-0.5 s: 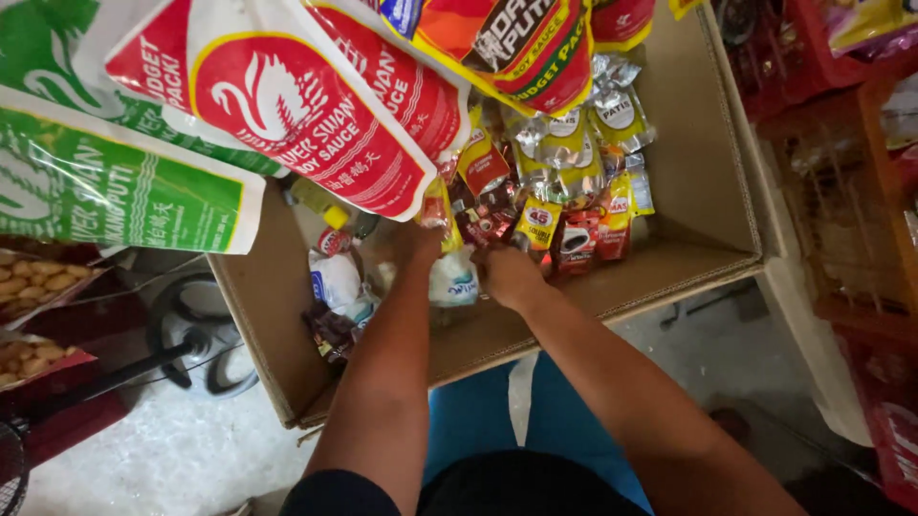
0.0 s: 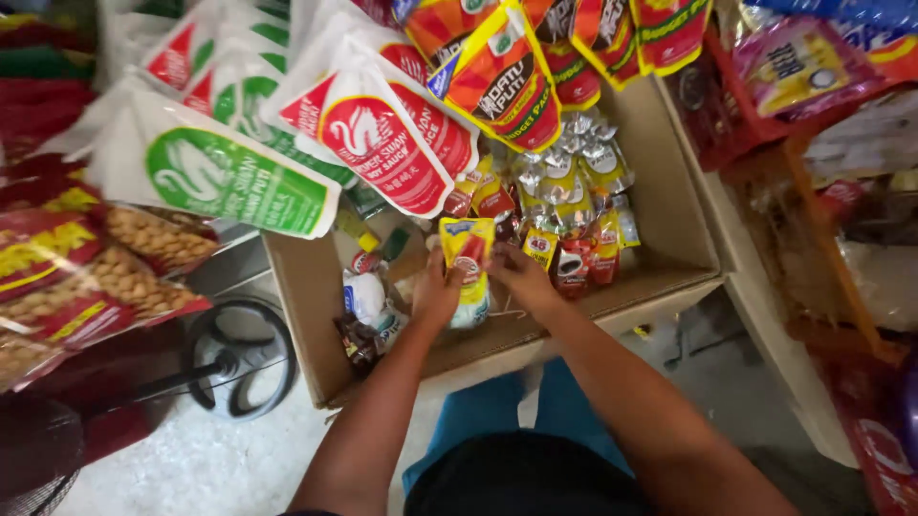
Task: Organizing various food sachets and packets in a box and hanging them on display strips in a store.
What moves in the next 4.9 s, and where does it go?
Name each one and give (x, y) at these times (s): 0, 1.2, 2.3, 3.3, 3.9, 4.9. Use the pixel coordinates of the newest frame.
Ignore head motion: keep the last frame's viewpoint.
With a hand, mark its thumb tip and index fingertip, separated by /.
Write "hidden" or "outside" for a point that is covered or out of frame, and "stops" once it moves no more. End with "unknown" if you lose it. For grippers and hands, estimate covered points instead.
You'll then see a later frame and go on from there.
yellow and red UFC ketchup pouch: (466, 255) (486, 233) (832, 136) outside outside outside
left hand: (462, 267)/(438, 243) (459, 246)/(468, 220) (755, 159)/(727, 179) outside outside outside
right hand: (487, 261)/(487, 249) (534, 229)/(514, 223) outside/(901, 108) outside outside outside

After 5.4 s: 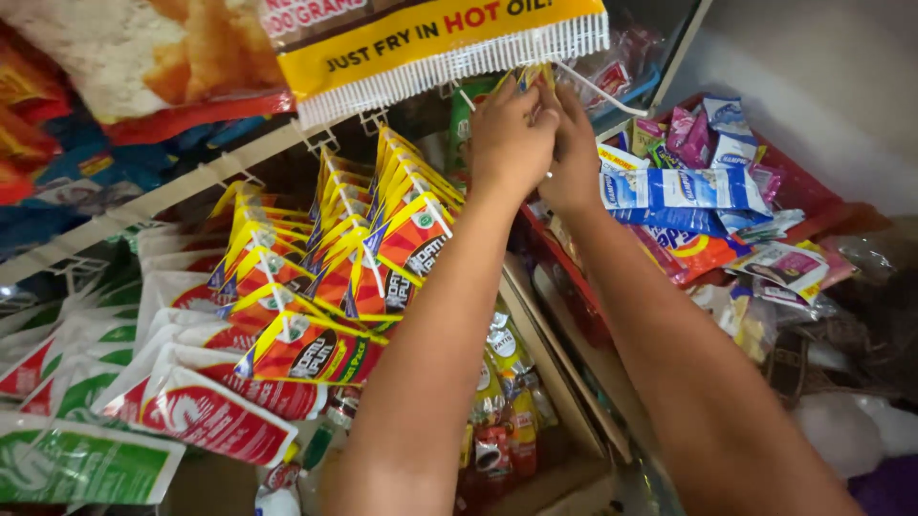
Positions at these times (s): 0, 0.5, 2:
left hand: (550, 112)/(545, 97) (559, 307)/(572, 272) (418, 386)/(415, 365)
right hand: (523, 145)/(542, 87) (550, 279)/(544, 270) (442, 476)/(445, 478)

